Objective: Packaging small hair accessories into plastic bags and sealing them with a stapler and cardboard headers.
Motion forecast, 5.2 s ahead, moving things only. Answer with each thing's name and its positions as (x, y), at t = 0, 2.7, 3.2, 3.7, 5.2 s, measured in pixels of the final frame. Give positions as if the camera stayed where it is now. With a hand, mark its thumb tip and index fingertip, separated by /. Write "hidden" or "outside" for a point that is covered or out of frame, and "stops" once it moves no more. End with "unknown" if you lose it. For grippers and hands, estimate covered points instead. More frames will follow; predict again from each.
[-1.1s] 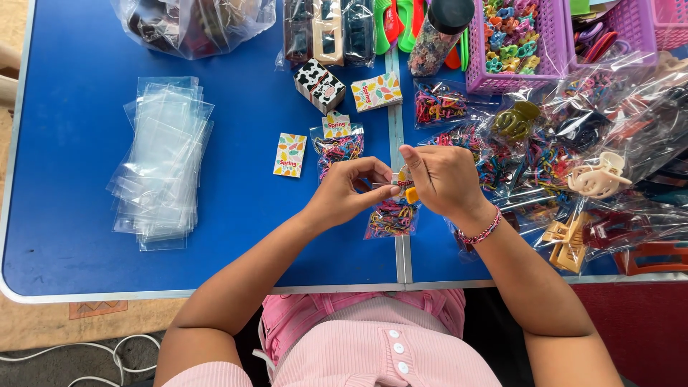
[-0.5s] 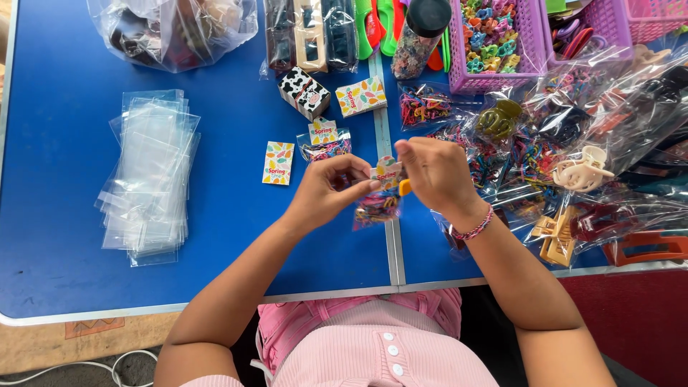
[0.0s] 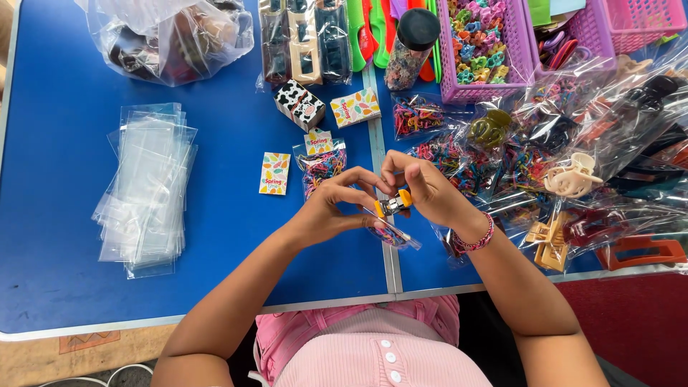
small yellow and metal stapler: (393, 203) (362, 165) (362, 197) stops
bag of colorful hair elastics with folded header card: (391, 230) (345, 202) (334, 220) stops
small green staple box: hidden hidden (401, 188) (395, 174) (384, 172)
left hand: (383, 222)/(383, 217) (329, 174)/(330, 165) (342, 196)/(343, 186) stops
right hand: (410, 164)/(389, 186) (537, 43)/(521, 20) (413, 201)/(398, 182) (409, 184)/(395, 176) (387, 167)/(381, 164)

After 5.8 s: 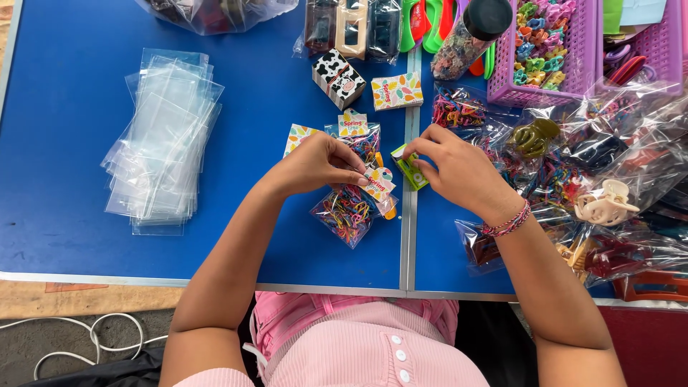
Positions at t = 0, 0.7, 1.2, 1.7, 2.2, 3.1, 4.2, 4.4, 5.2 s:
small yellow and metal stapler: (386, 189) (386, 190) (385, 189) (385, 189) (386, 190) (385, 189) (403, 185) (409, 185) (421, 179)
bag of colorful hair elastics with folded header card: (351, 209) (352, 209) (352, 208) (351, 208) (351, 208) (351, 208) (372, 209) (378, 211) (400, 211)
small green staple box: (411, 167) (412, 169) (410, 169) (411, 169) (409, 169) (409, 169) (406, 128) stops
left hand: (365, 186)/(367, 175) (366, 187)/(368, 176) (366, 187)/(368, 176) (366, 187)/(368, 176) (367, 187)/(368, 176) (366, 186)/(367, 175) (382, 188)/(388, 177) (389, 188)/(393, 183) (396, 198)/(402, 194)
right hand: (416, 163)/(409, 156) (417, 163)/(415, 155) (420, 152)/(415, 147) (412, 148)/(407, 142) (412, 144)/(407, 139) (428, 180)/(412, 187) (432, 166)/(420, 165) (409, 191)/(409, 162) (430, 176)/(430, 157)

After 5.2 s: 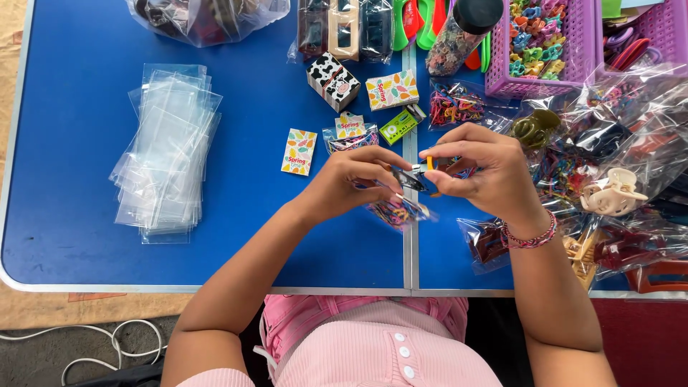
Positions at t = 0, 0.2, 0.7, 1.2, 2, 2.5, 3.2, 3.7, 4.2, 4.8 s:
small yellow and metal stapler: (419, 175) (429, 160) (448, 153) (410, 180) (407, 179) (405, 180) (407, 181) (399, 171) (410, 213) (415, 236)
bag of colorful hair elastics with folded header card: (399, 209) (396, 195) (394, 209) (400, 210) stops
left hand: (395, 196)/(401, 192) (389, 185)/(391, 178) (402, 190)/(407, 165) (412, 193)/(416, 159) (406, 184)/(412, 169) (402, 185)/(409, 171) (405, 187)/(411, 174) (346, 152)/(346, 134) (380, 170)/(389, 156) (404, 196)/(415, 180)
right hand: (428, 171)/(427, 153) (446, 159)/(446, 142) (468, 150)/(469, 133) (425, 186)/(428, 164) (417, 192)/(430, 164) (408, 194)/(417, 171) (412, 194)/(420, 168) (465, 201)/(476, 178) (427, 192)/(419, 181) (416, 200)/(417, 189)

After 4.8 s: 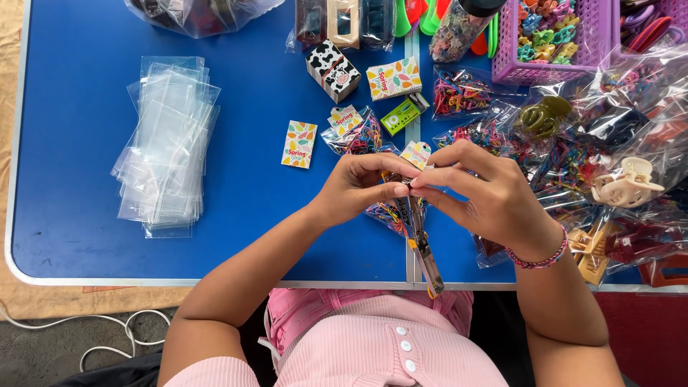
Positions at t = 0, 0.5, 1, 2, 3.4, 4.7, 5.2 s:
small yellow and metal stapler: (416, 231) (417, 235) (419, 234) (417, 230) (388, 201) stops
left hand: (405, 190)/(417, 173) (410, 192)/(421, 179) (407, 184)/(415, 171) (405, 183)/(415, 151) (394, 161)/(410, 141) (395, 163)/(417, 145) (404, 175)/(419, 155)
right hand: (418, 194)/(418, 183) (422, 209)/(420, 196) (419, 193)/(422, 193) (421, 187)/(425, 179) (433, 140)/(425, 136) (413, 150)/(413, 145) (422, 152)/(424, 143)

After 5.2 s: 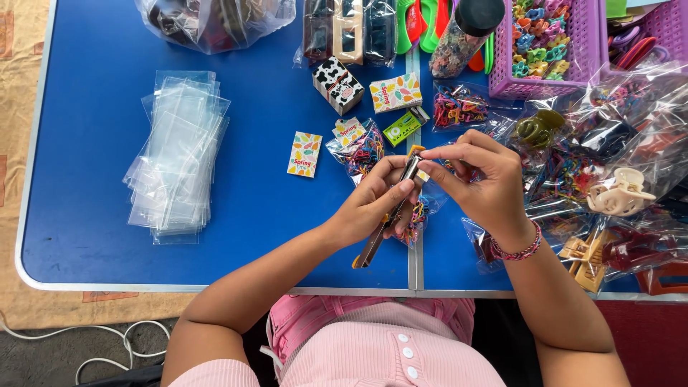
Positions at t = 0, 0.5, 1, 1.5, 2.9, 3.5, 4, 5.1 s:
small yellow and metal stapler: (390, 209) (386, 201) (379, 201) (379, 205) (377, 200) (379, 212) (381, 214) (367, 233)
strip of metal staples: hidden hidden hidden hidden hidden (456, 160) (434, 171) (419, 199)
left hand: (405, 183)/(420, 164) (399, 173)/(414, 168) (387, 157)/(404, 164) (389, 163)/(405, 170) (401, 171)/(407, 167) (416, 196)/(413, 189) (418, 199)/(414, 194) (421, 219)/(416, 213)
right hand: (423, 161)/(424, 152) (416, 175)/(422, 166) (423, 164)/(427, 157) (415, 168)/(415, 158) (398, 198)/(400, 194) (459, 171)/(440, 123) (435, 182)/(432, 164) (410, 213)/(407, 214)

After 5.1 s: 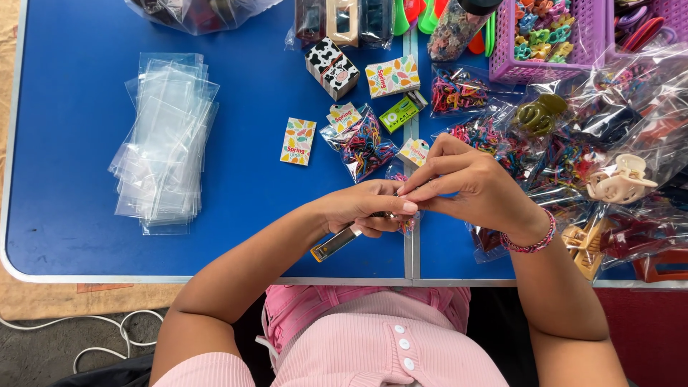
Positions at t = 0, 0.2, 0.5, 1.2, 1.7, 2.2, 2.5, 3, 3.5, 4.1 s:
small yellow and metal stapler: (363, 224) (363, 224) (364, 224) (351, 202) (364, 226) (371, 227) (372, 229) (375, 224) (384, 220) (370, 191)
left hand: (419, 209)/(414, 203) (418, 210)/(413, 205) (413, 212)/(409, 209) (375, 142)/(372, 166) (394, 159)/(390, 189) (408, 173)/(400, 197) (408, 176)/(403, 200) (402, 169)/(403, 197) (402, 181)/(421, 178) (347, 148)/(373, 147)
right hand: (408, 203)/(405, 204) (406, 205)/(401, 207) (407, 208)/(398, 208) (425, 160)/(425, 158) (409, 172)/(404, 175) (419, 172)/(394, 202) (434, 154)/(408, 183) (441, 146)/(416, 159) (439, 160)/(427, 171) (394, 225)/(383, 221)

